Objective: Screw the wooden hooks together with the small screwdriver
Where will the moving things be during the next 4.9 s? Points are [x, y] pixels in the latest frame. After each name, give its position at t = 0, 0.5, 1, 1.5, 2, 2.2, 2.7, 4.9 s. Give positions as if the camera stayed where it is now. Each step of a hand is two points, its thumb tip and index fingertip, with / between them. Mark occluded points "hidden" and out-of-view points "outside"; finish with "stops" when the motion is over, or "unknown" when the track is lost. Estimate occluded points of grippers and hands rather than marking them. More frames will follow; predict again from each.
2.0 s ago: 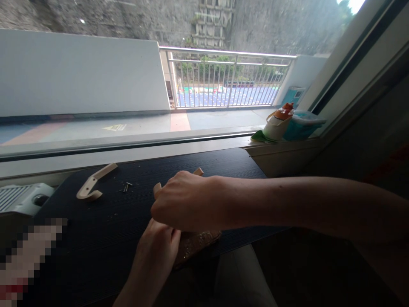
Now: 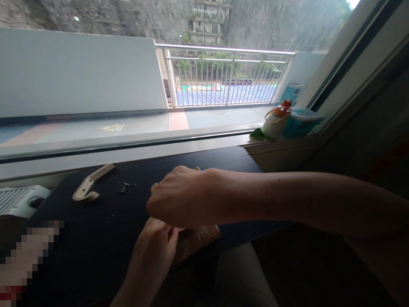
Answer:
left hand: [172, 224]/[176, 224] [170, 226]/[179, 222] [169, 224]/[175, 210] [171, 225]/[175, 222] [172, 225]/[176, 223] [173, 225]/[178, 222] [175, 224]/[174, 223] [171, 226]/[178, 217]

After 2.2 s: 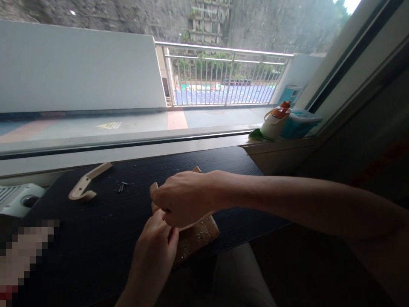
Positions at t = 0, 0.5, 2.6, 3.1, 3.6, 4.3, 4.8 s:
left hand: [172, 224]/[177, 221] [174, 223]/[173, 223] [170, 225]/[178, 216] [172, 225]/[177, 222] [170, 223]/[175, 206] [172, 224]/[177, 225] [175, 227]/[178, 222]

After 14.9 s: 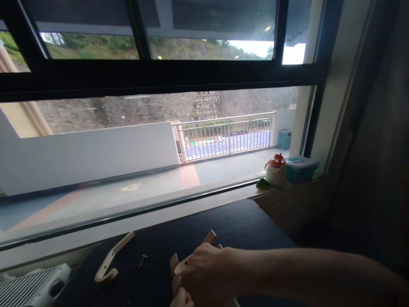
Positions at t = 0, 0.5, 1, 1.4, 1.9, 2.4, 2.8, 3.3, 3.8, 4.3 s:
small black-handled screwdriver: hidden outside [106, 288] [190, 235] [200, 238] [173, 245] [146, 255] [158, 249] [209, 266] [213, 288]
right hand: [200, 298]/[201, 298] outside [120, 284]/[123, 282] [194, 239]/[199, 241] [207, 239]/[203, 238] [183, 244]/[182, 245] [155, 253]/[156, 253] [167, 246]/[166, 247] [216, 270]/[213, 265] [221, 287]/[223, 288]

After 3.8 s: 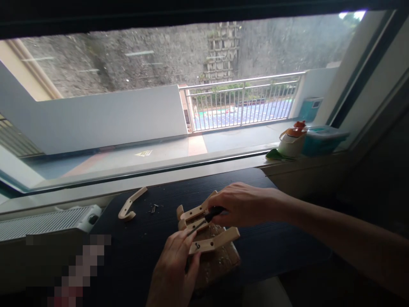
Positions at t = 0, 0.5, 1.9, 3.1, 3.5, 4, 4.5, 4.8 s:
small black-handled screwdriver: [208, 217] [211, 233] [174, 187] [164, 197] [172, 193] [183, 189] [207, 208] [182, 193]
left hand: [195, 251]/[198, 233] [194, 248]/[199, 237] [196, 245]/[201, 249] stops
right hand: [215, 221]/[213, 217] [218, 233]/[220, 234] [181, 184]/[181, 186] [168, 201]/[167, 195] unknown

